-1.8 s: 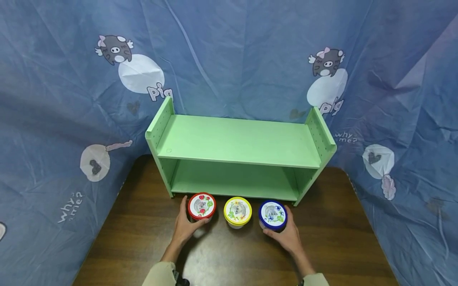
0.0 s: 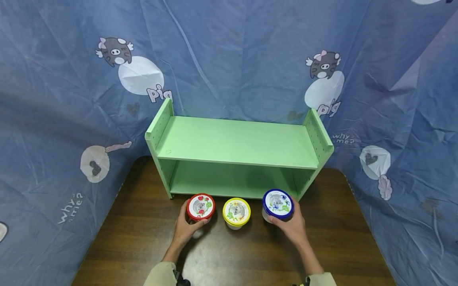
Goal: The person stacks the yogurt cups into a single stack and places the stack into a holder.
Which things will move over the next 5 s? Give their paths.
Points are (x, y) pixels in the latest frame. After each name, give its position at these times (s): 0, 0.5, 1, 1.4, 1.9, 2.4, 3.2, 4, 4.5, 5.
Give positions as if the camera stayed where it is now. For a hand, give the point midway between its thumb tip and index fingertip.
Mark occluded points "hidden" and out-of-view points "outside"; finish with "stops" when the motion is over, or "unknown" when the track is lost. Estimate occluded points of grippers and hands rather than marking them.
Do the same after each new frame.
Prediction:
red-lidded yogurt cup: (201, 208) (201, 208) (201, 208) (202, 209) (201, 208) (201, 208) (201, 208) (196, 205) (195, 199) (200, 193)
blue-lidded yogurt cup: (277, 207) (273, 202) (265, 199) (256, 198) (246, 198) (242, 201) stops
left hand: (197, 206) (197, 206) (197, 206) (197, 206) (197, 206) (197, 206) (197, 206) (193, 202) (193, 197) (196, 191)
right hand: (275, 204) (272, 199) (264, 196) (255, 194) (246, 196) (241, 197) stops

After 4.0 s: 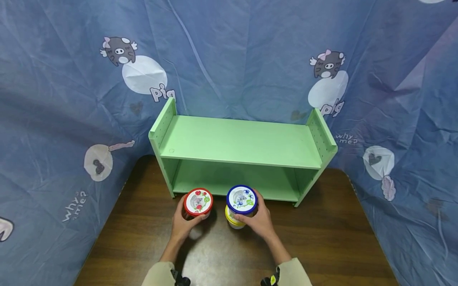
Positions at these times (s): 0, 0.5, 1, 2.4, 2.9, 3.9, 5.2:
red-lidded yogurt cup: (199, 204) (198, 199) (203, 192) (231, 187) (240, 188) stops
left hand: (196, 201) (195, 196) (199, 190) (224, 184) (233, 184) (235, 184) (204, 171)

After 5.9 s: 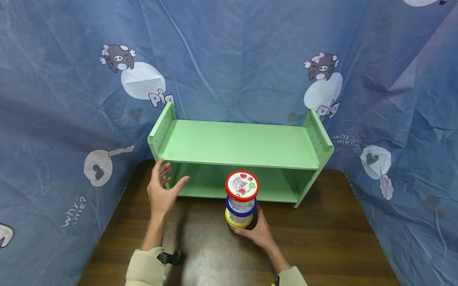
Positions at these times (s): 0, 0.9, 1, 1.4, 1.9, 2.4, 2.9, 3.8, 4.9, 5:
red-lidded yogurt cup: (242, 191) (242, 191) (242, 191) (242, 190) (242, 190) (242, 190) (241, 189) (245, 185) (256, 166) (257, 164)
blue-lidded yogurt cup: (241, 212) (241, 212) (241, 212) (241, 211) (241, 211) (240, 212) (241, 211) (244, 208) (252, 192) (253, 191)
yellow-lidded yogurt cup: (238, 222) (238, 222) (238, 222) (238, 222) (238, 222) (238, 222) (238, 222) (241, 220) (247, 209) (248, 207)
left hand: (176, 167) (164, 153) stops
right hand: (243, 211) (241, 212) (241, 212) (241, 211) (241, 211) (241, 211) (241, 211) (243, 209) (250, 199) (251, 198)

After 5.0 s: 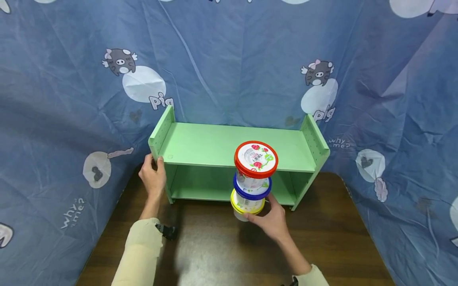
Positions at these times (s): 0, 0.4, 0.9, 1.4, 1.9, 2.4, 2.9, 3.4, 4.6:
red-lidded yogurt cup: (255, 166) (260, 156) (257, 140) (256, 117) (254, 96) (247, 87) (244, 87) (239, 91) (239, 91)
blue-lidded yogurt cup: (251, 192) (255, 184) (253, 171) (251, 153) (249, 133) (245, 123) (242, 121) (237, 123) (237, 124)
yellow-lidded yogurt cup: (247, 208) (250, 201) (248, 190) (245, 176) (244, 157) (240, 146) (237, 144) stops
right hand: (249, 199) (251, 193) (249, 181) (247, 165) (246, 146) (242, 136) (240, 134) (238, 135) (254, 137)

